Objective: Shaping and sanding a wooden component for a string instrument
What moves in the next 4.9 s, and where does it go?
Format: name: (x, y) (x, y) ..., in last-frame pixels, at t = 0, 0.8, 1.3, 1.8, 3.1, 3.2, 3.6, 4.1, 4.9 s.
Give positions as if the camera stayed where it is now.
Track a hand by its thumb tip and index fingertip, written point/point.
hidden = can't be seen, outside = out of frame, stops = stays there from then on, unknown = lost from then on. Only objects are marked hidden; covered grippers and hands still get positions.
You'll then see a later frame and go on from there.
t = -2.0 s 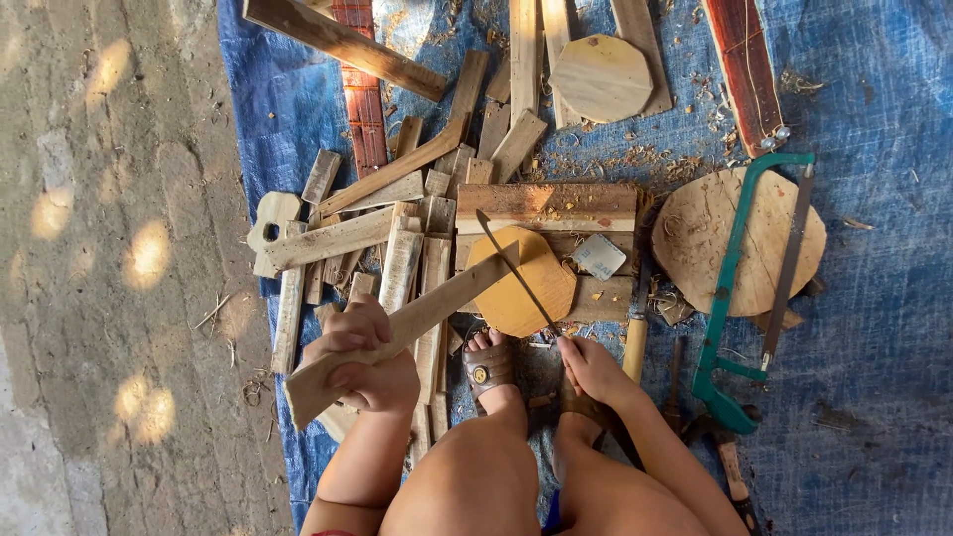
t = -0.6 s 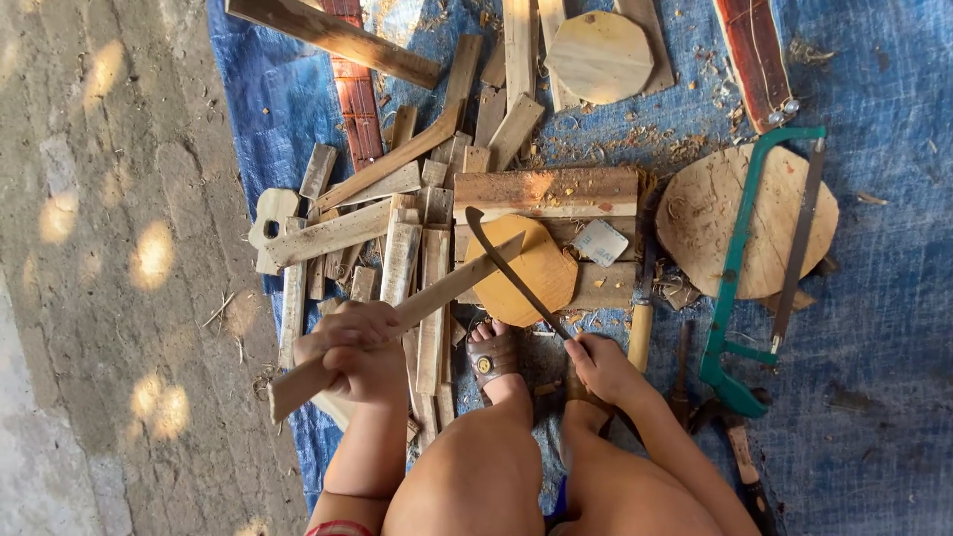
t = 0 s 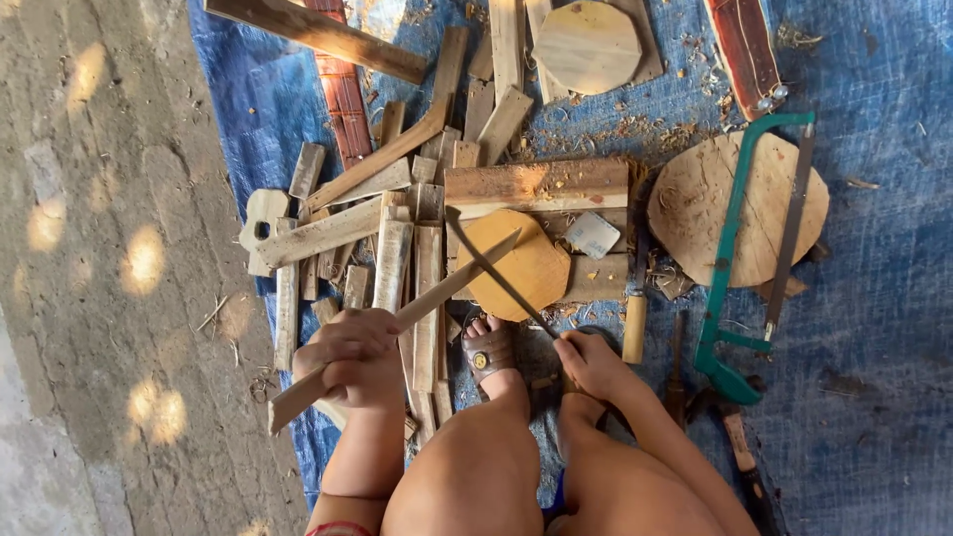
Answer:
long thin wooden slat: (402, 320) (392, 321) (389, 326) (394, 329) (392, 337) (394, 339) (401, 339) (401, 338) (380, 335)
curved sickle knife: (521, 301) (521, 309) (522, 321) (524, 321) (518, 332) (527, 315) (525, 324) (526, 316) (547, 309)
left hand: (335, 354)/(356, 358) (340, 396)/(359, 367) (357, 368)/(355, 370) (366, 374)/(364, 374) (366, 391)/(364, 393) (372, 397)/(368, 398) (376, 394)/(371, 392) (375, 390)/(371, 395) (352, 371)/(356, 377)

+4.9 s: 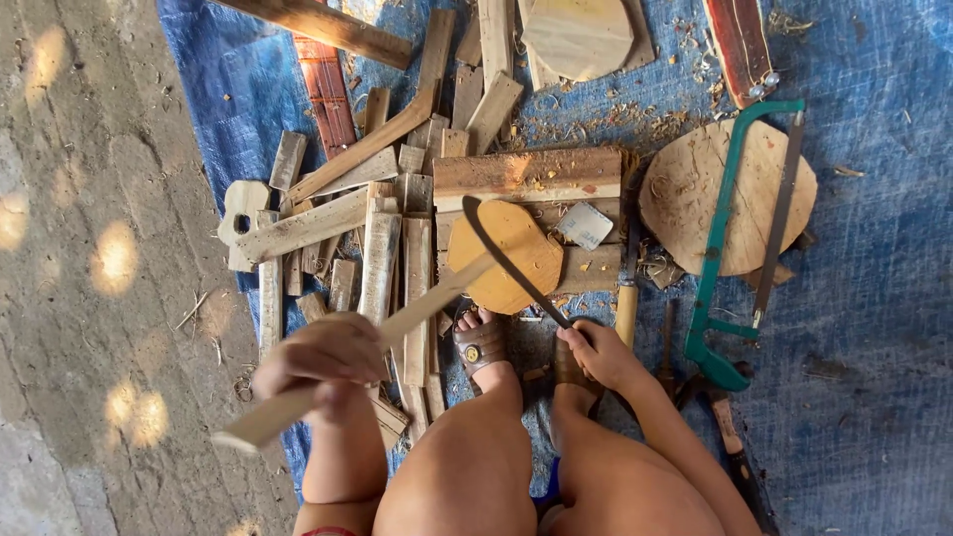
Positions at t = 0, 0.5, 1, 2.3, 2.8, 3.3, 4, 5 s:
long thin wooden slat: (375, 338) (305, 292) (379, 257) (395, 263) stops
curved sickle knife: (542, 301) (647, 257) (643, 256) (633, 269) hidden hidden (617, 267) (617, 267)
small sandpaper piece: (584, 225) (584, 225) (584, 225) (584, 225) (584, 225) (595, 206) (597, 244) (542, 267)
short wooden slat: (313, 308) (313, 308) (313, 308) (313, 308) (313, 308) (254, 371) (404, 339) (478, 310)
left hand: (347, 377)/(351, 382) (268, 269)/(306, 247) (374, 183)/(341, 177) (372, 318)/(354, 308) (364, 328)/(333, 310) (343, 365)/(319, 363) (453, 362)/(476, 352) (487, 325)/(503, 326)
right hand: (567, 330)/(568, 351) (651, 289)/(658, 301) (636, 285)/(652, 302) (624, 299)/(652, 312) (545, 251)/(553, 209) (572, 230)/(572, 213) (597, 254)/(593, 241) (542, 282)/(535, 272)

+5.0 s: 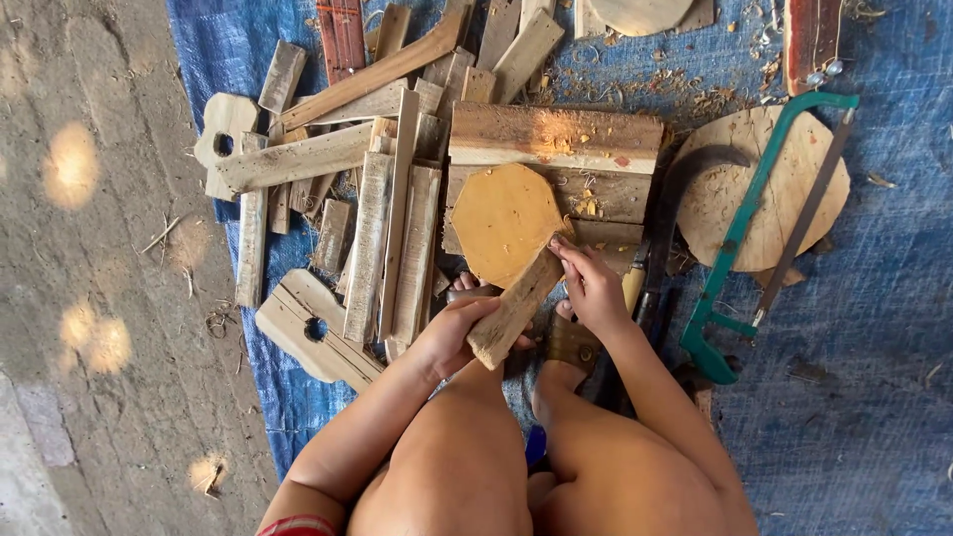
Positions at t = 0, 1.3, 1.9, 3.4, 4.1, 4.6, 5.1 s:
small sandpaper piece: (560, 243) (536, 274) (628, 229) (526, 280) (598, 227) (587, 260) (581, 262)
short wooden slat: (520, 301) (520, 298) (525, 287) (528, 290) (525, 278) (517, 287) (514, 288)
left hand: (501, 302)/(516, 304) (492, 299)/(503, 299) (489, 297)/(502, 302) (514, 330)/(507, 303) (496, 311)/(517, 295) (503, 316)/(522, 303) (426, 263)/(427, 255)
right hand: (564, 262)/(557, 250) (545, 292)/(531, 279) (639, 236)/(640, 222) (523, 302)/(515, 292) (601, 250)/(603, 237) (593, 271)/(599, 259) (589, 275)/(592, 267)

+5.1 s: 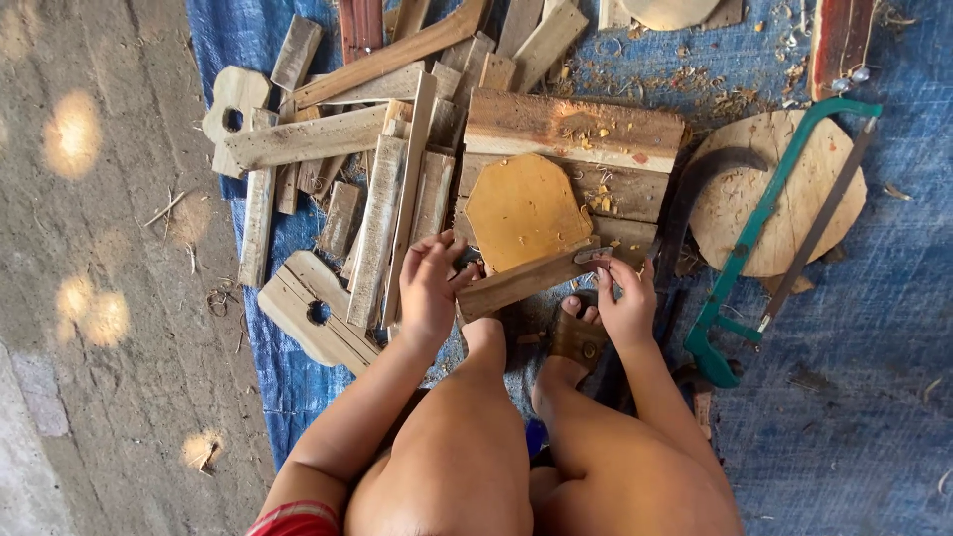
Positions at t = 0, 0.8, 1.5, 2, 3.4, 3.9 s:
small sandpaper piece: (593, 256) (602, 251) (604, 262) (576, 267) (535, 274) (618, 256)
short wooden slat: (527, 278) (535, 283) (538, 279) (545, 276) (556, 279) (548, 286)
left hand: (440, 248)/(441, 240) (508, 295)/(515, 285) (512, 275)/(514, 273) (517, 281)/(517, 275) (527, 313)/(523, 301) (520, 316)/(524, 288)
right hand: (602, 270)/(605, 262) (610, 261)/(619, 252) (600, 278)/(600, 270) (578, 291)/(575, 279) (539, 296)/(531, 290) (614, 272)/(608, 261)

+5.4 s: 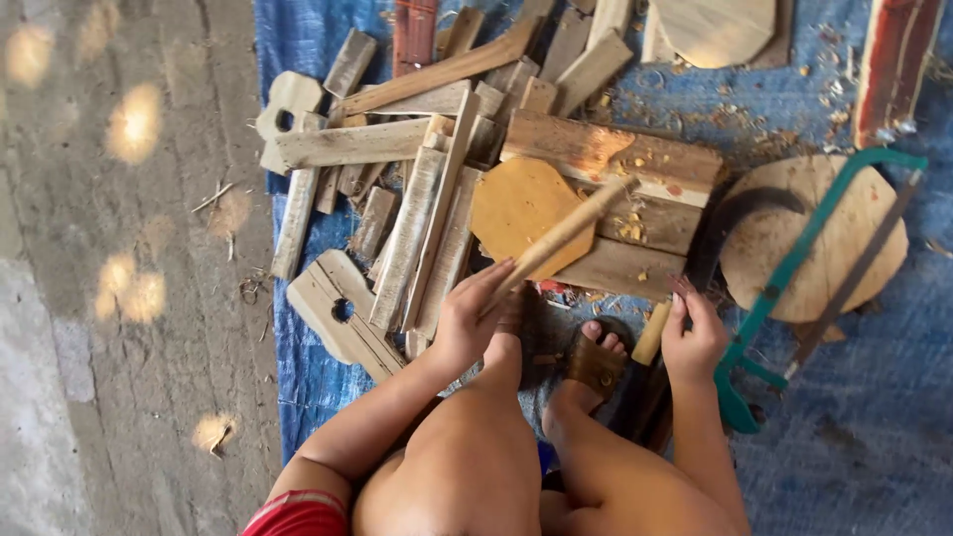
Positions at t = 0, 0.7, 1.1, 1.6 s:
small sandpaper piece: (679, 287) (647, 278) stops
short wooden slat: (560, 238) (465, 187) stops
wide pale wooden plank: (350, 144) (350, 144) (350, 144) (378, 166)
left hand: (513, 295)/(513, 264) (470, 257)/(447, 207) (369, 167)/(354, 139) (370, 193)/(350, 157)
right hand: (678, 294)/(676, 283) (650, 294)/(651, 279) stops

